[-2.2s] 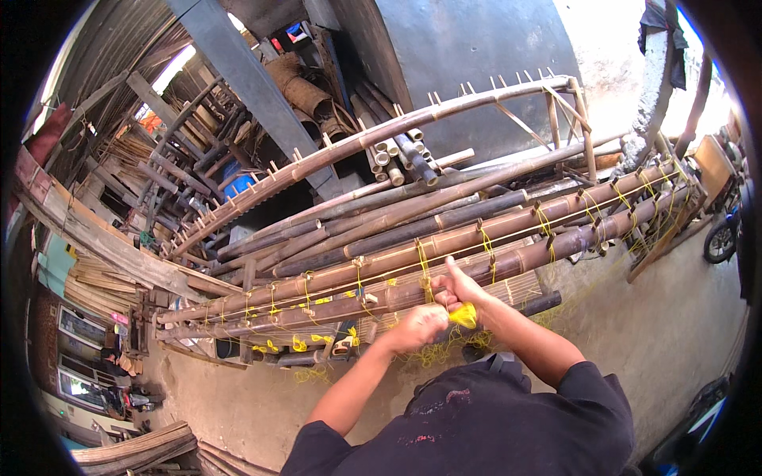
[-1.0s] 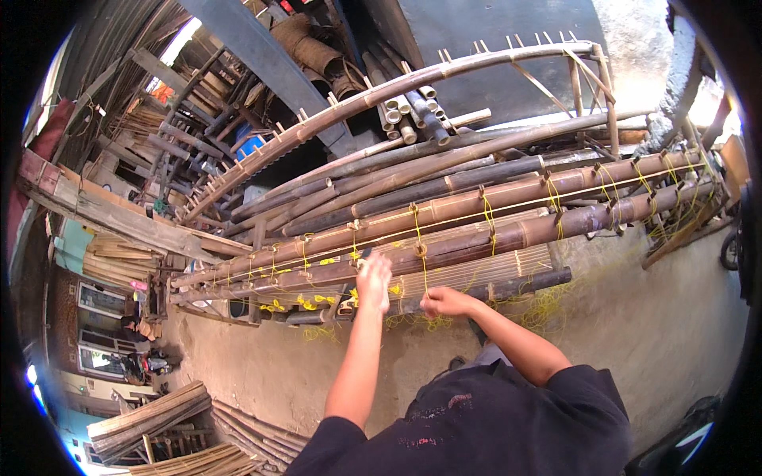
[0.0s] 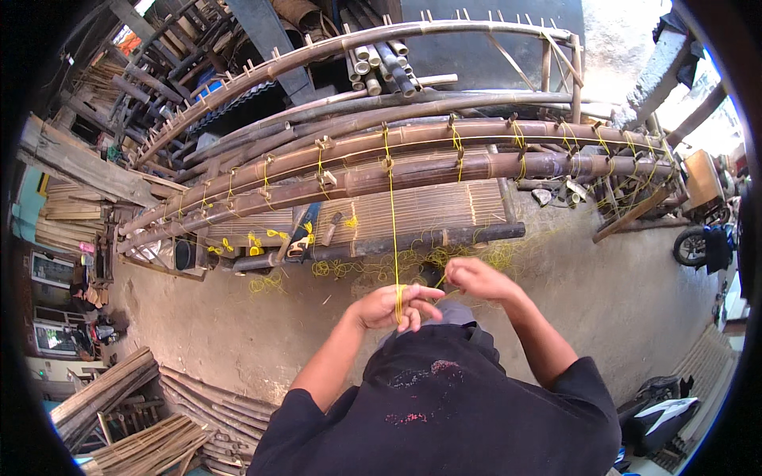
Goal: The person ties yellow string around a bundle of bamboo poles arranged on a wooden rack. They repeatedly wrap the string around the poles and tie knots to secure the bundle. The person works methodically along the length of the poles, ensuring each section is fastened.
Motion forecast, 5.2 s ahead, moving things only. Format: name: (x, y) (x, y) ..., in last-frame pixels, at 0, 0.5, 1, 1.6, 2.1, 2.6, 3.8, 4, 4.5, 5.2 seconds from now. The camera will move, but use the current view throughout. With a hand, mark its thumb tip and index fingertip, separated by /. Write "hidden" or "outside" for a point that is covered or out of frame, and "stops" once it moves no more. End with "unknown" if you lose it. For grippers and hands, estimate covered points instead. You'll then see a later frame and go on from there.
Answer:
yellow string bundle: (399, 302) (393, 281) (375, 274) (380, 281) (366, 281) (382, 273) (378, 208) (363, 195) (345, 185) (326, 188)
left hand: (421, 290)/(425, 280) (394, 271)/(428, 273) (400, 278)/(404, 269) (397, 279)/(406, 270) (370, 259)/(404, 261) (365, 273)/(392, 272) (372, 243)/(383, 231) (367, 227)/(377, 220) (353, 217)/(360, 215) (350, 215)/(360, 213)
right hand: (448, 285)/(446, 295) (434, 306)/(434, 313) (436, 308)/(437, 318) (426, 294)/(427, 302) (424, 305)/(425, 314) (409, 281)/(404, 276) (383, 240)/(378, 246) (376, 231)/(373, 238) (398, 167)/(397, 173) (397, 159)/(401, 155)

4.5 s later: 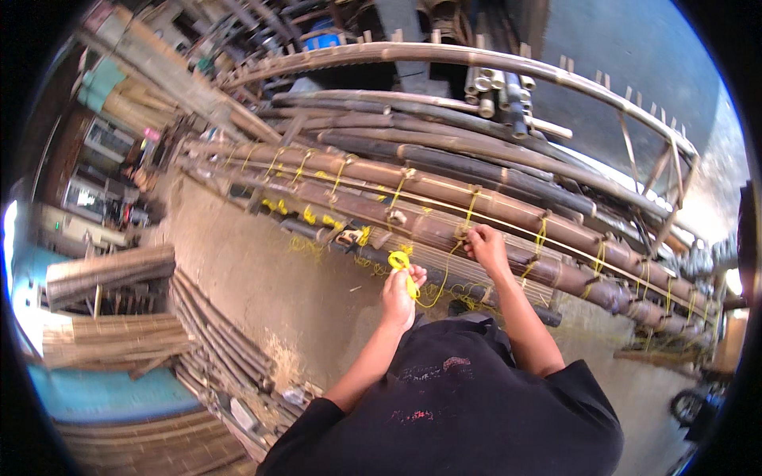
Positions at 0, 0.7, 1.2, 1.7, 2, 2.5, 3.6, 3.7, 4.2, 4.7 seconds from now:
yellow string bundle: (402, 267) (398, 261) (403, 253) (387, 261) (400, 257) (419, 312) (445, 296) (453, 307) (459, 317) (465, 327)
yellow string bundle: (542, 232) (542, 232) (542, 232) (542, 232) (542, 232) (542, 232) (542, 232) (542, 232) (551, 234) (541, 260)
left hand: (403, 270)/(411, 271) (402, 266)/(412, 268) (412, 260)/(419, 259) (414, 270)/(415, 262) (403, 265)/(409, 272) (417, 303)/(415, 306) (435, 298)/(440, 286) (442, 302)/(447, 285) (477, 336)/(478, 321) (514, 275)/(510, 261)
right hand: (470, 232)/(467, 235) (472, 230)/(478, 227) (421, 263)/(425, 263) (392, 266)/(392, 229) (410, 250)/(414, 256) (421, 262)/(405, 274) (460, 281)/(468, 278) (521, 265)/(526, 266) (555, 245)/(545, 251) (540, 288)/(534, 290)

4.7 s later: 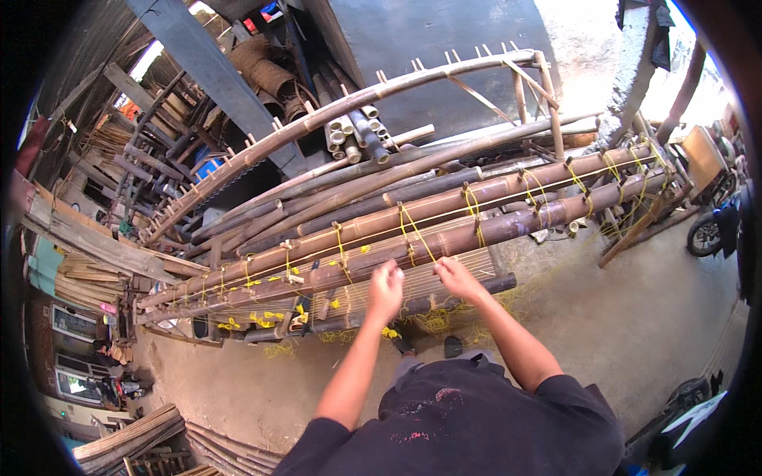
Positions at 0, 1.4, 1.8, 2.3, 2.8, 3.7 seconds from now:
yellow string bundle: (424, 244) (407, 311) (418, 321) (408, 310) (416, 294) (405, 294)
left hand: (401, 270)/(395, 261) (425, 298)/(446, 310) (432, 315)/(448, 315) (428, 302)/(449, 310) (436, 284)/(458, 283) (414, 274)/(434, 265)
right hand: (438, 265)/(438, 271) (445, 324)/(450, 330) (456, 318)/(456, 327) (460, 308)/(459, 317) (462, 331)/(460, 338) (454, 323)/(451, 334)

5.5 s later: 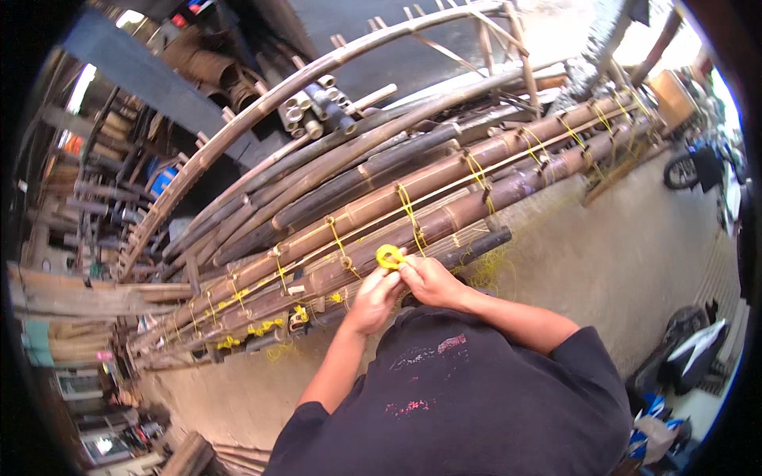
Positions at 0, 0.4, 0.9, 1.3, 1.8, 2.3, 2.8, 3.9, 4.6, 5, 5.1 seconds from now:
yellow string bundle: (389, 256) (374, 276) (368, 288) (368, 286) (352, 271) (376, 237) (435, 266) (421, 167) hidden hidden hidden
yellow string bundle: (420, 240) (420, 240) (420, 240) (420, 240) (420, 240) (420, 240) (420, 240) (420, 240) (429, 290) (428, 325) (436, 323)
left hand: (389, 271)/(400, 255) (376, 275)/(383, 273) (365, 287)/(372, 285) (364, 285)/(372, 283) (349, 277)/(357, 272) (375, 254)/(380, 246) (408, 260)/(407, 269) (408, 183)/(412, 182) (426, 245)/(431, 241) (443, 333)/(438, 339) (447, 325)/(444, 322)
right hand: (403, 271)/(403, 273) (387, 264)/(389, 261) (359, 248)/(360, 250) (357, 244)/(356, 238) (363, 254)/(359, 246) (365, 248)/(366, 244) (404, 208)/(392, 241) (435, 231)/(439, 217) (426, 326)/(428, 333) (456, 343)/(447, 349) (455, 350)/(444, 355)

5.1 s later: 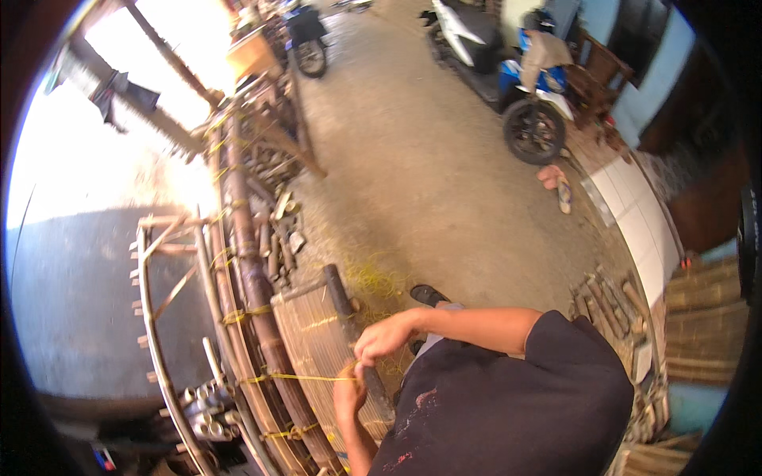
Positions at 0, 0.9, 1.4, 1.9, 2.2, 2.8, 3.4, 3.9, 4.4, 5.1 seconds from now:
yellow string bundle: (345, 378) (359, 342) (355, 359) (354, 374) (351, 371) (371, 394) (360, 416) (354, 427) (346, 435) (377, 410)
left hand: (358, 365)/(362, 363) (335, 333)/(347, 325) (348, 358)/(333, 354) (337, 362)/(335, 350) (349, 357)/(354, 337) (359, 385)/(368, 365) (334, 423)/(327, 393) (335, 424)/(336, 392) (330, 434)/(326, 409) (378, 406)/(385, 396)
right hand: (370, 365)/(378, 373) (413, 328)/(419, 334) (405, 330)/(414, 335) (395, 334)/(403, 335) (388, 336)/(398, 335) (366, 348)/(376, 343) (348, 374)/(356, 368) (319, 392)/(330, 390) (354, 394)/(357, 391) (366, 401)/(364, 399)

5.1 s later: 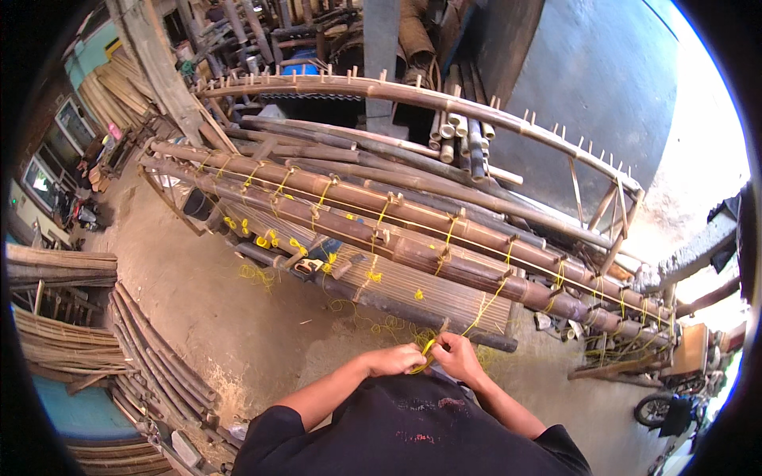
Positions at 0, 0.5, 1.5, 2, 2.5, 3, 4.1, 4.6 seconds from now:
yellow string bundle: (424, 355) (417, 343) (416, 317) (416, 322) (422, 320) (426, 305) (478, 309) (479, 316)
left hand: (422, 352)/(424, 362) (415, 329)/(420, 338) (415, 314)/(422, 317) (415, 317)/(423, 319) (420, 315)/(428, 318) (428, 306)/(435, 310) (462, 328)/(453, 333) (464, 325)/(459, 335)
right hand: (437, 349)/(438, 347) (428, 346)/(437, 342) (454, 270)/(456, 270) (452, 251)/(453, 249) (452, 243)/(455, 242) (452, 283)/(454, 275) (495, 323)/(469, 333) (496, 319)/(470, 331)

